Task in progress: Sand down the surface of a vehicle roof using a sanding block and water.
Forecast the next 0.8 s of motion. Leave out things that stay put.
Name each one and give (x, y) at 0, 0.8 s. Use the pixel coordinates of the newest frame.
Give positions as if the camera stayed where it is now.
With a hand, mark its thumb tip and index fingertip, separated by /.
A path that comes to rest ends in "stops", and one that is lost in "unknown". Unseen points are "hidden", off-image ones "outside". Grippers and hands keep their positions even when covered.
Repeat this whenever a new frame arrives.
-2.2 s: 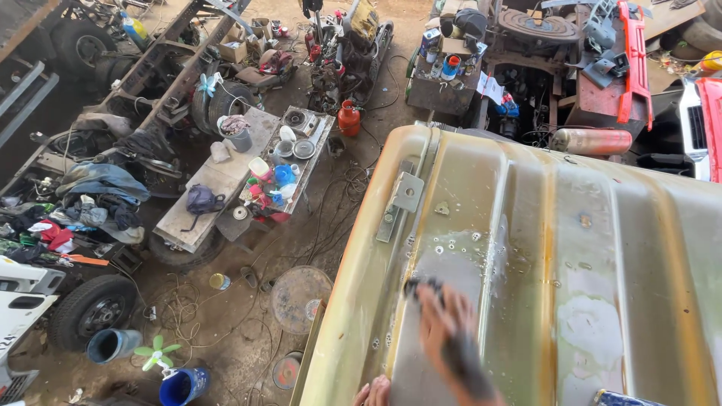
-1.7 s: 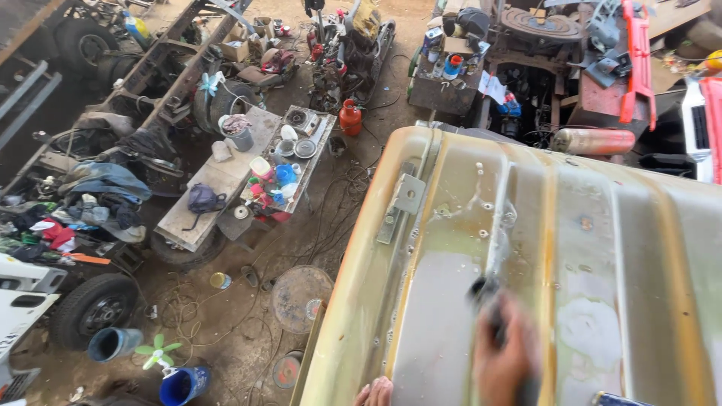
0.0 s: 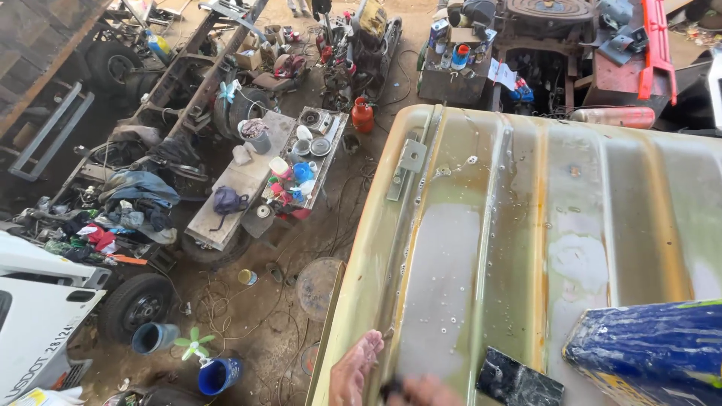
left hand: (358, 348)/(368, 333) (335, 366)/(345, 348)

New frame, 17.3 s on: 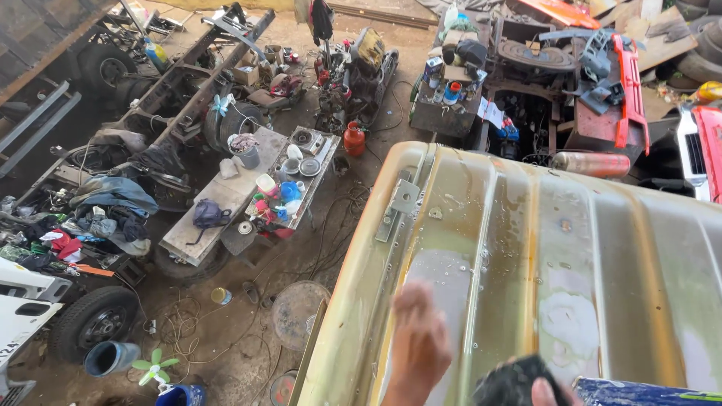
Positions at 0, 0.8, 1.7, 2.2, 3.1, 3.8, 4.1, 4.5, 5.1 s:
black rectangular sanding block: hidden (461, 256) (474, 246) (481, 241) (497, 306) (428, 371) (461, 294) (505, 361) (507, 359)
left hand: (444, 327)/(440, 295) (402, 374)/(386, 344) (400, 373)/(387, 345) (400, 370)/(387, 338) (404, 366)/(390, 335) (400, 360)/(395, 334) (397, 361)/(395, 335) (409, 361)/(398, 332) (481, 294)/(439, 276)

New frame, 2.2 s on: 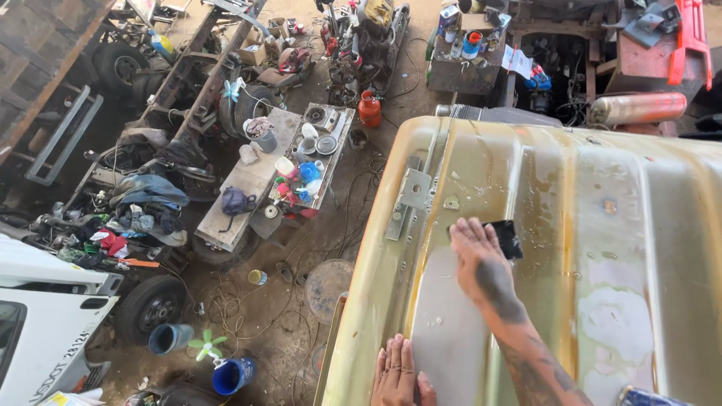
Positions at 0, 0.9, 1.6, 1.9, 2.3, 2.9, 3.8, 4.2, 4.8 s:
black rectangular sanding block: (500, 239) (520, 318) (449, 378) (479, 302) (535, 366) (537, 366) hidden hidden (553, 343)
left hand: (417, 379)/(401, 345) (420, 378)/(403, 344) (414, 373)/(408, 344) (411, 375)/(408, 346) (423, 377)/(410, 345) (501, 303)/(451, 284) (442, 386)/(419, 369) (449, 380)/(438, 367) outside/(429, 385)
right hand: (451, 264)/(438, 245) (517, 316)/(507, 304) (451, 391)/(448, 384) (488, 307)/(487, 293) (549, 378)/(561, 371) (518, 403)/(525, 371) unknown

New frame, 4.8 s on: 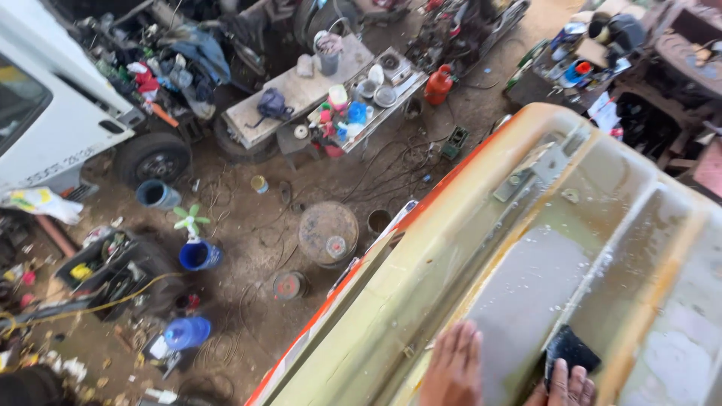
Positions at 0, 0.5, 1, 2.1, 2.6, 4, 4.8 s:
black rectangular sanding block: (570, 354) (600, 388) (508, 348) (476, 315) hidden hidden hidden
left hand: (479, 365)/(473, 330) (407, 404)/(414, 394) outside/(415, 395) outside/(414, 401) outside/(416, 401) outside/(412, 391) (403, 404)/(411, 387)
right hand: (550, 373)/(567, 369) (588, 391)/(592, 374) (513, 381)/(510, 359) (488, 324)/(481, 311) (493, 338)/(464, 310) (493, 354)/(458, 327) (491, 327)/(471, 305)

